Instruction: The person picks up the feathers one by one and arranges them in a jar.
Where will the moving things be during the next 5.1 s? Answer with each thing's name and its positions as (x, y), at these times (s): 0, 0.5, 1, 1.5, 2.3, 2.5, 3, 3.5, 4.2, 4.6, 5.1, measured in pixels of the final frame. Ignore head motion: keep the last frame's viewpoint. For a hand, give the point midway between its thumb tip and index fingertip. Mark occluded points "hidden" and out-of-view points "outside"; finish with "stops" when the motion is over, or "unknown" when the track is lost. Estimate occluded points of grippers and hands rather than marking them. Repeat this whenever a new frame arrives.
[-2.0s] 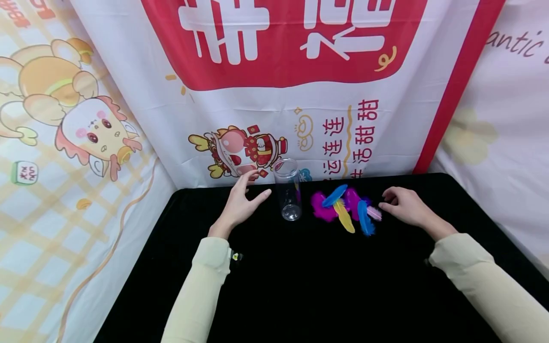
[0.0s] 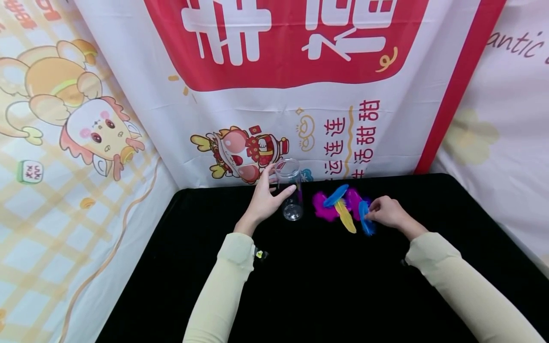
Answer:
blue feather: (365, 218) (364, 218) (362, 218) (362, 218) (364, 211) (364, 208) (362, 197) (357, 187) (346, 174) (341, 167) (331, 158)
right hand: (363, 214) (360, 217) (359, 219) (359, 218) (361, 211) (361, 207) (358, 196) (353, 186) (342, 174) (336, 167) (329, 158)

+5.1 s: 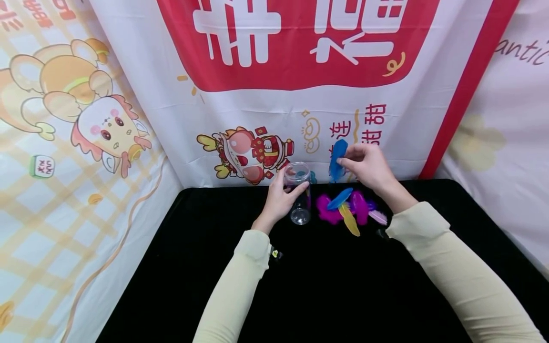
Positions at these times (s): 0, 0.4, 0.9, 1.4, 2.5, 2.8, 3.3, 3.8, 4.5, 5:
blue feather: (338, 160) (331, 154) (324, 147) (317, 145) (307, 159) (304, 160) (302, 167) (301, 168) (295, 172) (292, 174)
right hand: (335, 161) (328, 155) (321, 148) (315, 145) (303, 159) (300, 159) (299, 160) (297, 160) (292, 163) (289, 166)

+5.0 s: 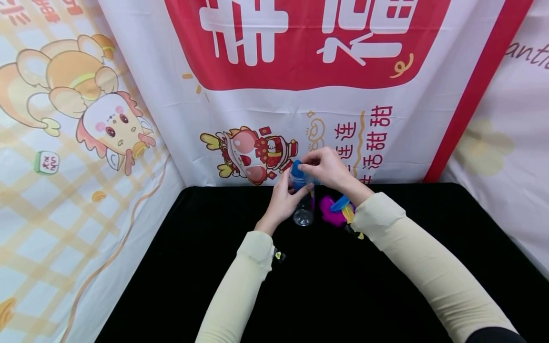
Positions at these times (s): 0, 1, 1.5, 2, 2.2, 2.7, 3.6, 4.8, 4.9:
blue feather: (298, 175) (304, 213) stops
right hand: (294, 167) (298, 170) (302, 168) (307, 168) (311, 169) (318, 170) (326, 176) (334, 182) (334, 183)

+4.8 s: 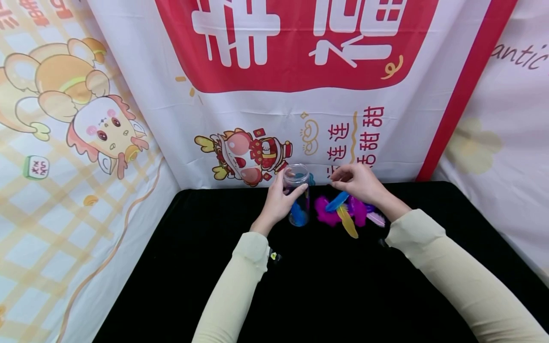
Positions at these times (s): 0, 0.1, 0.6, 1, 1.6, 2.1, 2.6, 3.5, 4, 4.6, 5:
right hand: (327, 183) (328, 183) (331, 185) (334, 187) (339, 188) (343, 190) (348, 190) (358, 193) (362, 196) (367, 200) (371, 202)

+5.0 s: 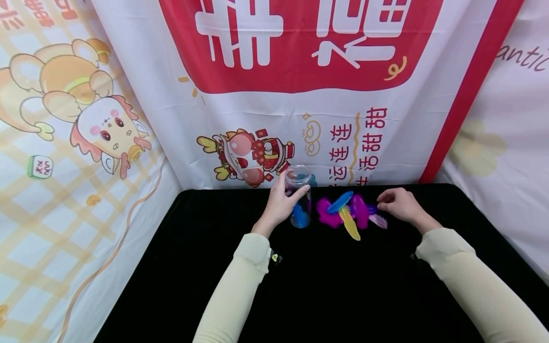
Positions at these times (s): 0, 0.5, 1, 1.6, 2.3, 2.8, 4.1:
right hand: (373, 204) (375, 207) (375, 212) (373, 217) stops

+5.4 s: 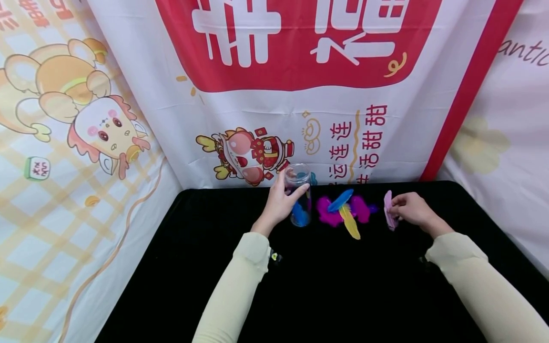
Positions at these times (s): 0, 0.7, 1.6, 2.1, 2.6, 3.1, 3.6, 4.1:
light pink feather: (389, 210) (389, 207) (389, 204) (387, 203) (385, 202) (383, 202) stops
right hand: (383, 209) (382, 206) (381, 204) (380, 202) (378, 201) (377, 200) stops

